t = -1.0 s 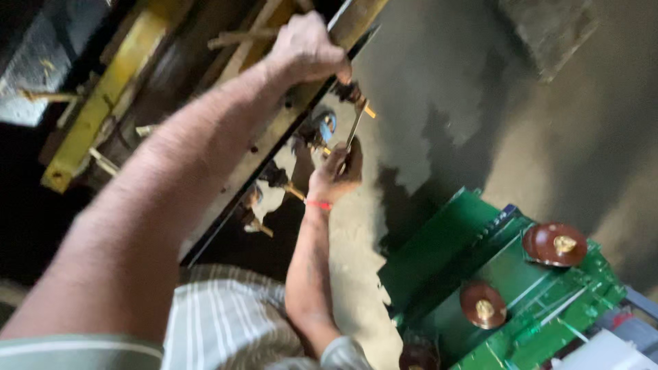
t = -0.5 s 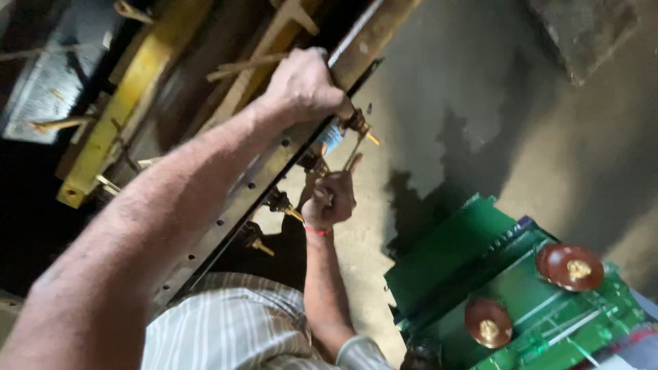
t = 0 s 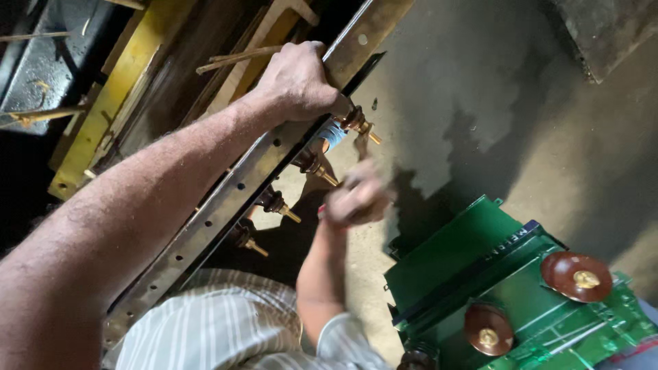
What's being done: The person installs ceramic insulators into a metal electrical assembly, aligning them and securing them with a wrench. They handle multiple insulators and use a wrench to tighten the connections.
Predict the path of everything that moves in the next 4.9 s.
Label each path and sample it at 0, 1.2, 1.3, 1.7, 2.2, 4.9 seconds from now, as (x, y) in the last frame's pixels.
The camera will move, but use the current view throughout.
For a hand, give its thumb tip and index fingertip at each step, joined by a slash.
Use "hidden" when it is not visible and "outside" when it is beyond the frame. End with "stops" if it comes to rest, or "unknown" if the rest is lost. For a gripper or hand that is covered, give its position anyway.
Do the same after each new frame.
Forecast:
metal wrench: (362, 156) (358, 159) (346, 159) (358, 163) (398, 117) hidden
left hand: (341, 106)/(324, 73) (348, 93)/(333, 63) (346, 97)/(325, 70) (342, 108)/(325, 73) (343, 110)/(324, 82) unknown
right hand: (380, 180)/(348, 180) (343, 178)/(345, 166) (333, 174)/(335, 167) (381, 206)/(362, 182) (489, 54)/(455, 84) (208, 290)/(200, 265)

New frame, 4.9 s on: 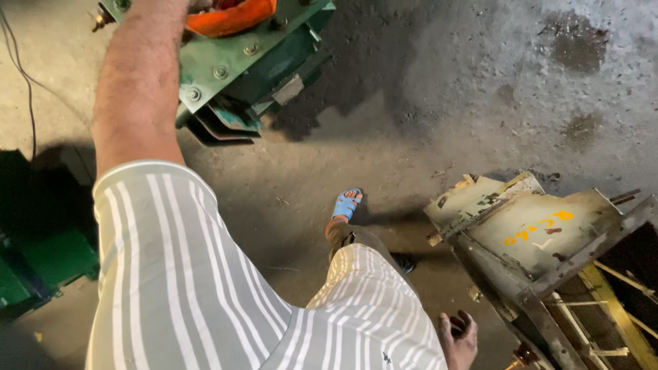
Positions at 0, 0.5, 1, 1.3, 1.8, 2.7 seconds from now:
red-handled pliers: hidden hidden (384, 126) outside outside outside
right hand: (442, 310)/(464, 307) (424, 307)/(433, 306) (435, 304)/(451, 293) outside outside outside

